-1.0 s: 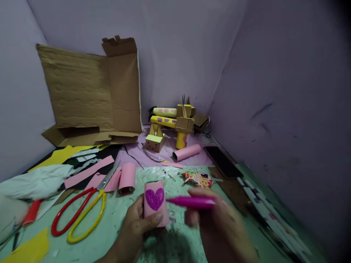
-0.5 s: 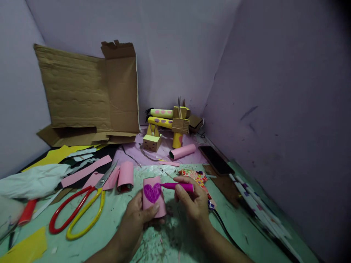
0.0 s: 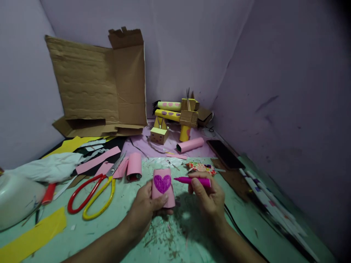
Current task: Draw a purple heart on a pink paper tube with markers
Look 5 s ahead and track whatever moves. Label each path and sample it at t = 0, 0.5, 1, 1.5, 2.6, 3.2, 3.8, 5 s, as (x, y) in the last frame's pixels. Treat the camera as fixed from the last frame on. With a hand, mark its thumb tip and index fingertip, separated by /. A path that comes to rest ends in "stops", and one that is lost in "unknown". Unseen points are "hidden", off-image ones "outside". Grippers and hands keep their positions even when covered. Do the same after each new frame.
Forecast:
purple marker: (194, 181) (189, 182) (187, 185) (187, 185) (187, 184) (190, 182) (187, 183) (187, 184)
right hand: (192, 180)/(189, 178) (187, 183)/(183, 179) (186, 183)/(182, 181) (185, 184)/(181, 182) (184, 184)/(181, 181) (190, 180)/(185, 177) (184, 181)/(181, 179) (184, 183)/(180, 181)

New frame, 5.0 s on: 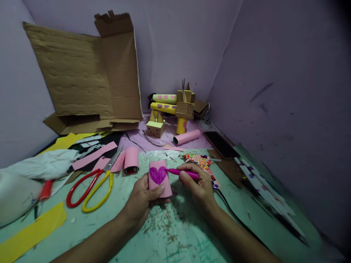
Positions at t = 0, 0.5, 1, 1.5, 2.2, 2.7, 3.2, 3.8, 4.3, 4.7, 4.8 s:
purple marker: (183, 174) (182, 177) (183, 178) (182, 179) (180, 182) (180, 179) (181, 183) (180, 180) (179, 179) (179, 179) (180, 182)
left hand: (169, 185)/(164, 177) (169, 186)/(162, 178) (172, 190)/(166, 181) (172, 191)/(167, 181) (170, 192)/(166, 180) stops
right hand: (180, 172)/(177, 171) (179, 175)/(175, 175) (178, 176)/(175, 174) (177, 177)/(175, 178) (178, 179)/(175, 181) (177, 179)/(173, 178) (177, 181)/(174, 184) (176, 179)/(172, 178) (176, 179)/(170, 177) (175, 179)/(171, 179) (175, 180)/(171, 182)

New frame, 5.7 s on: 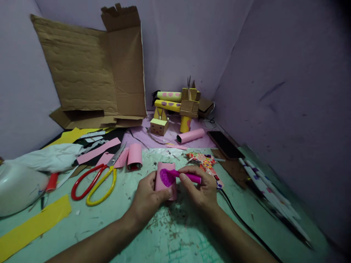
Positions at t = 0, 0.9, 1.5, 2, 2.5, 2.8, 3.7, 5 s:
pink paper tube with purple heart: (166, 181) (167, 182) (165, 181) (162, 168) (166, 167) (165, 169) (171, 184) (166, 182)
purple marker: (186, 176) (185, 176) (187, 176) (185, 163) (185, 162) (185, 161) (189, 155) (195, 171)
left hand: (176, 190)/(171, 177) (174, 191)/(172, 176) (175, 190)/(170, 177) (169, 180)/(166, 161) (165, 172)/(170, 162) (167, 176)/(167, 159) (170, 180)/(177, 183) (174, 188)/(168, 192)
right hand: (182, 174)/(178, 173) (180, 174)/(176, 173) (184, 174)/(181, 175) (179, 169)/(178, 155) (175, 176)/(178, 154) (174, 178)/(179, 154) (184, 177)/(185, 147) (196, 168)/(190, 167)

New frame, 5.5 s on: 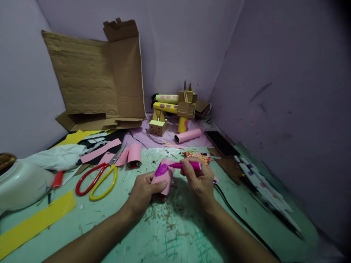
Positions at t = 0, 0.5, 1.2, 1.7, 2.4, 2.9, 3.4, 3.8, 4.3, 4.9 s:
purple marker: (186, 166) (183, 166) (184, 166) (183, 168) (182, 168) (181, 171) (183, 169) (183, 169) (183, 170) (183, 159)
left hand: (170, 182)/(167, 184) (171, 182)/(167, 183) (171, 182)/(167, 183) (170, 181)/(166, 183) (170, 180)/(167, 182) (169, 181)/(168, 181) (170, 181)/(166, 183) (170, 181)/(166, 183) (170, 181)/(168, 182) (171, 183)/(171, 168)
right hand: (183, 162)/(180, 164) (180, 163)/(178, 164) (181, 163)/(178, 164) (180, 164)/(178, 167) (179, 165)/(177, 168) (177, 169)/(175, 171) (180, 165)/(178, 170) (180, 165)/(177, 170) (180, 164)/(178, 168) (175, 160)/(178, 152)

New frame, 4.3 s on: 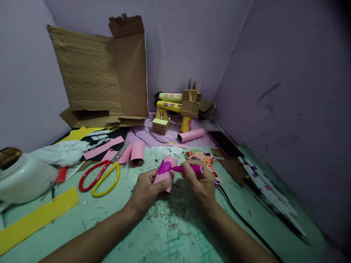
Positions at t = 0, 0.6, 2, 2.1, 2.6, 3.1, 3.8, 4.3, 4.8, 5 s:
purple marker: (188, 169) (187, 158) (188, 169) (188, 169) (187, 169) (190, 168) (187, 169) (192, 165) (188, 168) (191, 166)
left hand: (174, 180)/(171, 181) (174, 182)/(174, 167) (175, 184)/(168, 169) stops
right hand: (185, 164)/(182, 168) (179, 159)/(182, 152) (184, 170)/(180, 168) (184, 170)/(180, 168) (183, 171)/(179, 169) (186, 169)/(182, 166) (182, 170)/(178, 167) (187, 165)/(184, 162) (184, 168)/(180, 166) (186, 166)/(183, 163)

